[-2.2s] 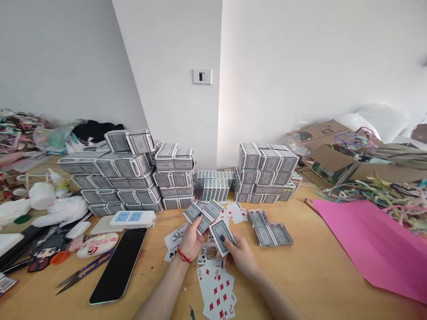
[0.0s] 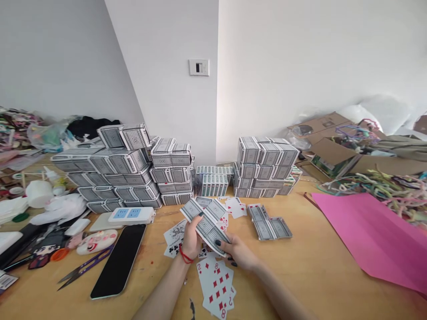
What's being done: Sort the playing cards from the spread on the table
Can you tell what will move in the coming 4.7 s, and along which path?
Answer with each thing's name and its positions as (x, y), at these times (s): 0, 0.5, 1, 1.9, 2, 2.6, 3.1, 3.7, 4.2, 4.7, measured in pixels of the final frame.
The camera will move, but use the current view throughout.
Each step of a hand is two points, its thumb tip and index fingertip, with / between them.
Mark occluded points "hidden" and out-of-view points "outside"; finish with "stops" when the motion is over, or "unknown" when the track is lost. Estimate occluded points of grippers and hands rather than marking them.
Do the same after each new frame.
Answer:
folded interlocked playing card piece: (204, 211) (202, 213) (203, 214) (199, 224) (200, 224) (196, 230) (195, 229) (197, 230) stops
eight of spades card: (214, 236) (209, 240) (209, 241) (219, 228) (221, 228) (221, 231) stops
left hand: (203, 216)/(206, 211) (189, 209)/(196, 209) (193, 209)/(200, 209) (181, 209)/(202, 199) (178, 210)/(202, 199) (202, 216)/(204, 209) (200, 212)/(203, 209) (203, 213)/(204, 213) (202, 213)/(205, 210) (202, 213)/(203, 210)
right hand: (217, 242)/(219, 247) (210, 246)/(215, 251) (210, 247)/(216, 251) (230, 240)/(217, 219) (229, 240)/(219, 218) (225, 232)/(225, 233) (226, 231)/(227, 229) (225, 232)/(226, 232) (227, 229)/(229, 233) (227, 229)/(229, 235)

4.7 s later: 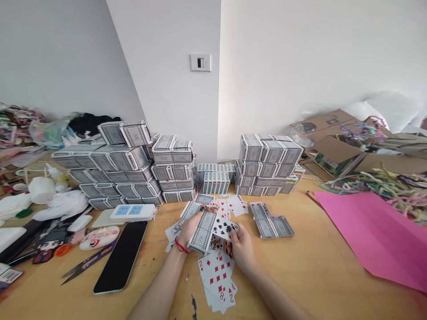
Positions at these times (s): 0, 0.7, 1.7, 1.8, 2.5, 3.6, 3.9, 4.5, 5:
folded interlocked playing card piece: (201, 228) (201, 228) (203, 230) (203, 230) (184, 225) (195, 226) stops
left hand: (203, 211)/(205, 207) (205, 213)/(207, 209) (207, 215)/(207, 211) (208, 217)/(208, 211) (188, 210)/(194, 200) (195, 206)/(201, 202) unknown

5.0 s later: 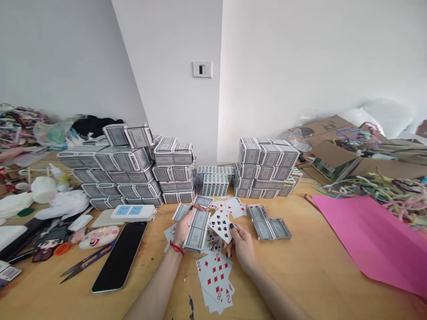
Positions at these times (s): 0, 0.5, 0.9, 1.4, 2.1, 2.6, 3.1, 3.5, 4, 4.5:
folded interlocked playing card piece: (195, 227) (196, 227) (196, 229) (197, 232) (206, 237) (207, 238) stops
eight of spades card: (221, 225) (219, 229) (220, 230) (221, 232) (223, 235) stops
left hand: (196, 210)/(197, 208) (198, 211)/(197, 209) (200, 212)/(199, 210) (201, 214)/(203, 213) (210, 218)/(212, 217) (199, 213)/(205, 211) (201, 211)/(206, 214) (204, 214)/(209, 215) (198, 213)/(211, 211) (200, 213)/(214, 211)

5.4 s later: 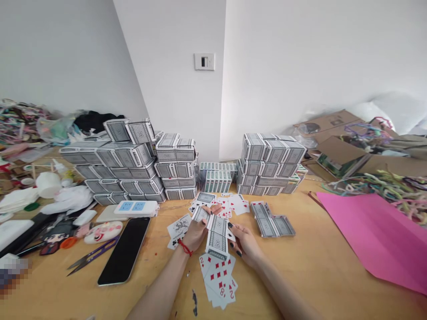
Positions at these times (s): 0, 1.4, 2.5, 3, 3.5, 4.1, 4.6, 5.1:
folded interlocked playing card piece: (216, 233) (218, 236) (206, 237) (212, 231) (223, 242) (223, 224) (228, 228) (229, 230)
eight of spades card: (230, 233) (231, 234) (222, 240) (228, 226) (229, 222) (221, 218) (215, 215) (216, 217)
left hand: (205, 218)/(212, 217) (212, 222)/(214, 216) (203, 209)/(213, 212) (211, 214)/(215, 209) (216, 226)/(220, 221) (216, 220)/(213, 205) (220, 221)/(219, 209) (221, 221)/(219, 211)
right hand: (230, 225)/(232, 237) (229, 224)/(230, 235) (220, 241)/(222, 242) (229, 225)/(231, 228) (232, 221)/(230, 228) (230, 224)/(225, 223) (227, 223)/(222, 228) (227, 224)/(223, 230)

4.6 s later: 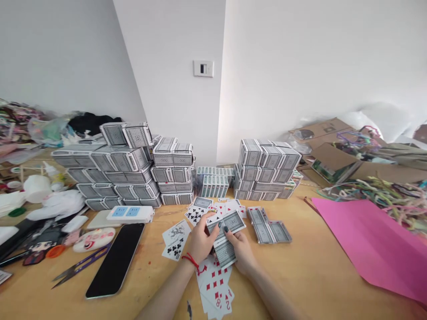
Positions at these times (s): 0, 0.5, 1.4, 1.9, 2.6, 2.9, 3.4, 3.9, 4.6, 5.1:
folded interlocked playing card piece: (225, 235) (226, 236) (227, 238) (228, 239) (223, 243) (216, 216) (225, 225) stops
eight of spades card: (212, 221) (212, 223) (213, 224) (212, 227) (208, 231) (198, 218) (209, 227) stops
left hand: (217, 227)/(215, 215) (218, 227)/(216, 217) (219, 229)/(217, 219) (217, 229)/(217, 223) (210, 230)/(203, 238) (201, 217)/(201, 225) (209, 225)/(207, 235) (211, 226)/(209, 237) (211, 227)/(212, 235) (211, 225)/(211, 233)
right hand: (224, 229)/(219, 235) (224, 230)/(220, 236) (225, 231)/(220, 237) (225, 232)/(221, 235) (223, 239)/(220, 244) (238, 223)/(234, 217) (231, 230)/(233, 225) stops

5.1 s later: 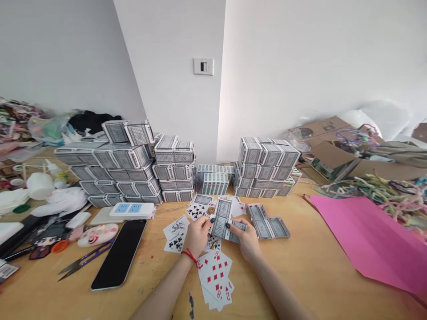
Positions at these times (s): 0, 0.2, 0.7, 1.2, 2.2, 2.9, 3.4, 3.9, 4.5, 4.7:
folded interlocked playing card piece: (225, 220) (226, 220) (226, 219) (227, 219) (230, 216) (221, 238) (218, 236) (219, 237) (219, 241) (220, 242)
left hand: (211, 221)/(212, 229) (212, 221)/(213, 228) (213, 220)/(216, 226) (214, 223)/(218, 226) (218, 222)/(220, 211) (215, 224)/(221, 216) (212, 222)/(217, 214) (213, 223)/(217, 217) (214, 225)/(219, 225) (214, 224)/(220, 225)
right hand: (230, 225)/(232, 223) (230, 225)/(233, 223) (232, 224)/(235, 222) (232, 223)/(235, 226) (234, 222)/(237, 220) (230, 228)/(228, 223) (235, 224)/(227, 218) (232, 226)/(228, 213) (227, 227)/(226, 225) (227, 227)/(227, 225)

